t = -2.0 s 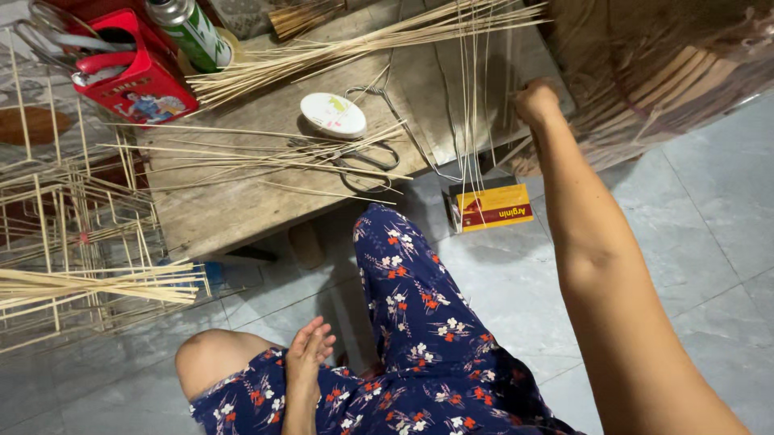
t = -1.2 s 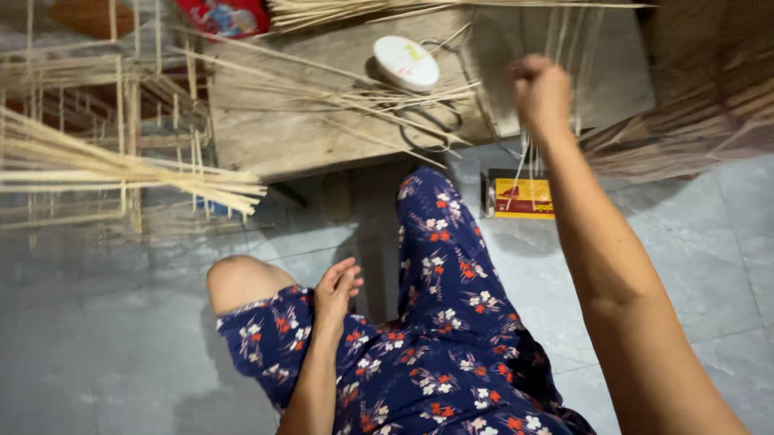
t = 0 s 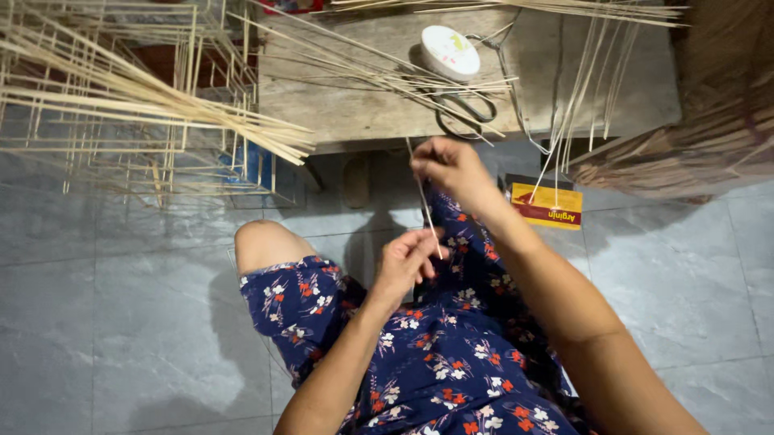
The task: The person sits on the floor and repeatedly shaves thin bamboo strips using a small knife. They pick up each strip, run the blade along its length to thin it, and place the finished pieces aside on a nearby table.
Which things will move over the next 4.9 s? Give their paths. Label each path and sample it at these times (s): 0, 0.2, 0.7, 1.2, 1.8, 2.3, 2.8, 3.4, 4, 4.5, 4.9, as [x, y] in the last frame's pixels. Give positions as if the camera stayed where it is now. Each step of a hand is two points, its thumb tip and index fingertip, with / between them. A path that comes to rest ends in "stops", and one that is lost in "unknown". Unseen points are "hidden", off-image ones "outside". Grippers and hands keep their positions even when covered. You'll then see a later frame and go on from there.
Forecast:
small knife: hidden hidden hidden hidden hidden hidden [509, 156] [544, 188] [576, 216] [568, 212] [522, 275]
short bamboo strip: [424, 199] [420, 188] [625, 78] hidden hidden hidden hidden hidden hidden hidden hidden
long bamboo strip: hidden hidden hidden hidden hidden [391, 76] [391, 109] [390, 146] [600, 87] [597, 92] [402, 197]
left hand: [426, 239]/[437, 234] [438, 236]/[447, 242] [395, 252]/[400, 243] [391, 253]/[396, 247] [386, 252]/[389, 245] [388, 253]/[391, 246] [388, 254]/[392, 248] [391, 245]/[397, 235] [381, 246]/[387, 238] [386, 244]/[391, 235] [477, 222]/[478, 199]
right hand: [415, 162]/[415, 158] [421, 188]/[418, 188] [634, 81]/[634, 82] [567, 95]/[555, 84] [461, 112]/[471, 104] [462, 103]/[470, 99] [453, 137]/[449, 133] [466, 211]/[460, 209] [578, 154]/[578, 153] [576, 153]/[580, 144] [500, 266]/[496, 254]

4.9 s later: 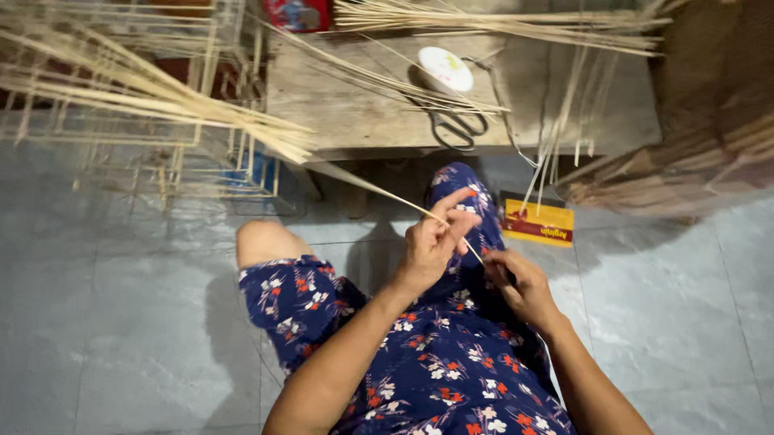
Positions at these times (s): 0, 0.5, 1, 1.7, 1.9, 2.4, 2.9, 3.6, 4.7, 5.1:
small knife: [513, 280] [502, 278] [530, 306] [472, 314] [468, 309] [461, 318] [453, 316] [450, 315] [448, 306] [456, 305]
long bamboo strip: [399, 199] [349, 188] [281, 235] [423, 255] [431, 260] [421, 263] [419, 260] [417, 257] [409, 248] [408, 250]
left hand: [468, 223]/[470, 202] [308, 181]/[312, 151] [232, 213]/[233, 210] [404, 276]/[413, 252] [402, 280]/[420, 254] [405, 272]/[410, 255] [406, 269]/[412, 251] [404, 265]/[409, 250] [403, 256]/[402, 250] [409, 259]/[405, 248]
right hand: [492, 271]/[488, 259] [491, 286]/[490, 281] [478, 257]/[468, 252] [476, 293]/[441, 236] [470, 292]/[441, 247] [467, 285]/[431, 253] [454, 287]/[429, 256] [448, 284]/[428, 256] [442, 268]/[422, 247] [442, 265]/[423, 248]

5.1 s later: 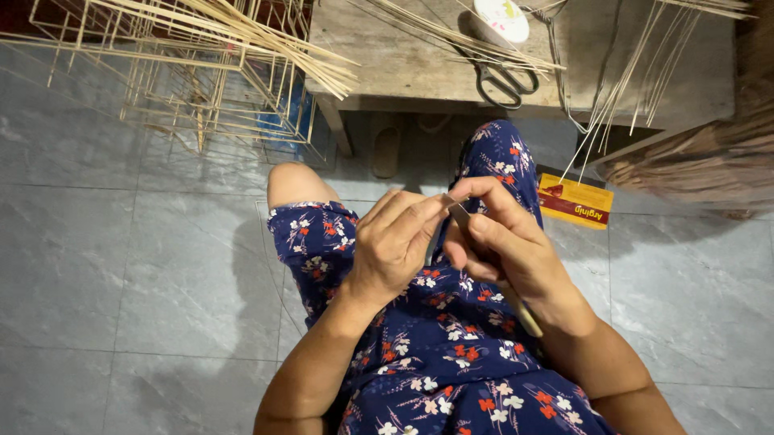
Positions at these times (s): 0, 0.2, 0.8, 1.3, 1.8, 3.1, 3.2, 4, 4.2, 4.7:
small knife: [490, 261] [492, 263] [488, 269] hidden hidden [483, 272] [481, 272] [603, 219] [627, 208] [667, 166]
long bamboo strip: [445, 201] [446, 201] [440, 200] [412, 231] [374, 207] [362, 284] [362, 278] [380, 271] [361, 260] [383, 256]
thin bamboo sliver: hidden hidden hidden hidden hidden [425, 149] [407, 138] [484, 181] [665, 80] hidden
left hand: [444, 210]/[442, 197] [444, 215]/[443, 197] [435, 208]/[438, 187] [426, 225]/[426, 215] [327, 213]/[319, 207] [427, 183]/[421, 158] [424, 163]/[425, 156] [446, 198]/[462, 202] [378, 162]/[393, 156] [397, 156]/[413, 137]
right hand: [480, 218]/[459, 201] [477, 213]/[457, 196] [470, 213]/[450, 199] [436, 232]/[425, 216] [428, 206]/[418, 197] [422, 212]/[414, 209] [419, 216]/[409, 212] [518, 183]/[514, 168] [641, 128]/[637, 129] [716, 66]/[704, 66]

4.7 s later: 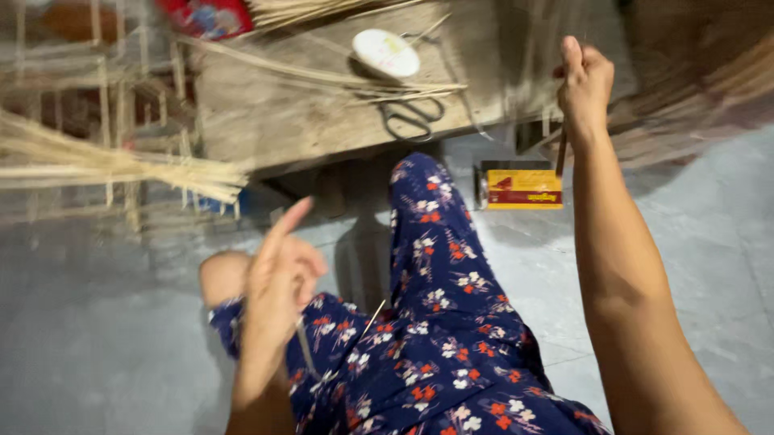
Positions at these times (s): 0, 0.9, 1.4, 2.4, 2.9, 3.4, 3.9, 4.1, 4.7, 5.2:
small knife: [562, 145] [479, 263] [418, 352] [381, 343] [418, 329] [391, 318] [405, 277] [427, 268] [381, 330] [366, 343]
long bamboo strip: [304, 344] [336, 261] [328, 249] [368, 265] [361, 291] [352, 290] [343, 307] [339, 321] [329, 288] [339, 292]
left hand: [285, 239]/[302, 208] [258, 347]/[274, 332] [302, 337]/[308, 316] [336, 355]/[339, 344] [332, 369]/[340, 354] [334, 346]/[340, 336] [321, 367]/[330, 358] [307, 371]/[319, 364] [319, 332]/[331, 323] [320, 337]/[326, 333]
right hand: [570, 47]/[563, 46] [463, 194]/[440, 159] [382, 329]/[351, 287] [362, 332]/[352, 317] [368, 296]/[363, 283] [362, 297]/[357, 284] [378, 246]/[372, 236] [385, 216]/[378, 209] [350, 319]/[322, 289] [334, 339]/[321, 320]

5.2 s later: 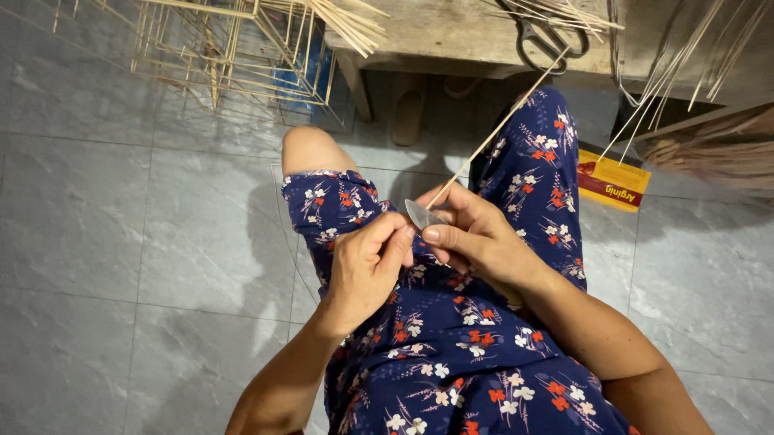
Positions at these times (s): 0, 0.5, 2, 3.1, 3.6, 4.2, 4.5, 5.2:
small knife: [453, 248] [454, 243] [454, 242] [478, 218] [497, 223] [646, 229] hidden hidden
long bamboo strip: [445, 191] [443, 194] [439, 199] [365, 214] [410, 231] [733, 76] [695, 72] hidden
left hand: [411, 226]/[415, 226] [409, 245]/[416, 242] [411, 235]/[411, 231] [340, 260]/[351, 255] [395, 240]/[398, 234] [372, 201]/[377, 190] [412, 203]/[417, 194] [415, 204]/[418, 201]
right hand: [427, 231]/[414, 212] [439, 222]/[435, 214] [431, 227]/[425, 221] [445, 180]/[435, 172] [450, 220]/[443, 200] [663, 158]/[665, 157] [643, 146]/[644, 145] [610, 68]/[611, 55]

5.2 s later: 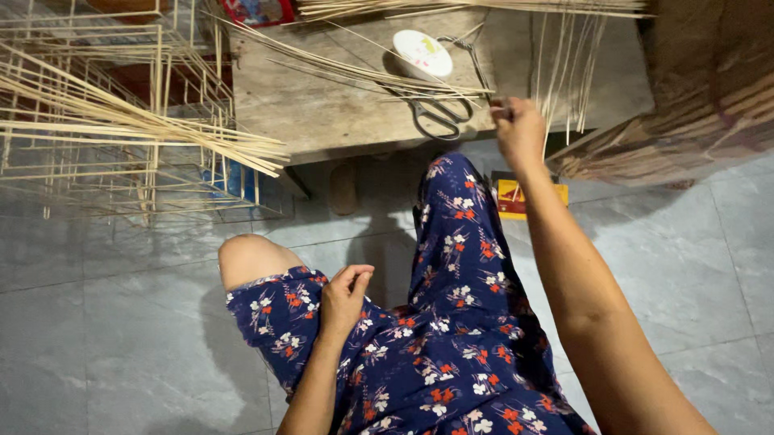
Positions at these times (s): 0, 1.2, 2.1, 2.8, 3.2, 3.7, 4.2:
small knife: hidden hidden hidden [469, 334] [481, 352] [474, 352] [473, 353]
long bamboo strip: [387, 79] [383, 185] [322, 276] [416, 299] [296, 338] [288, 351] [286, 355]
left hand: [367, 272]/[369, 268] [419, 307]/[434, 292] [344, 328]/[333, 319] [408, 322]/[402, 307] [416, 332]/[410, 321] [404, 335]/[402, 327] [406, 339]/[403, 330]
right hand: [502, 112]/[500, 102] [428, 253]/[422, 252] [417, 290]/[403, 270] [483, 341]/[428, 284] [491, 332]/[431, 299] [478, 325]/[427, 311] [478, 325]/[427, 316]

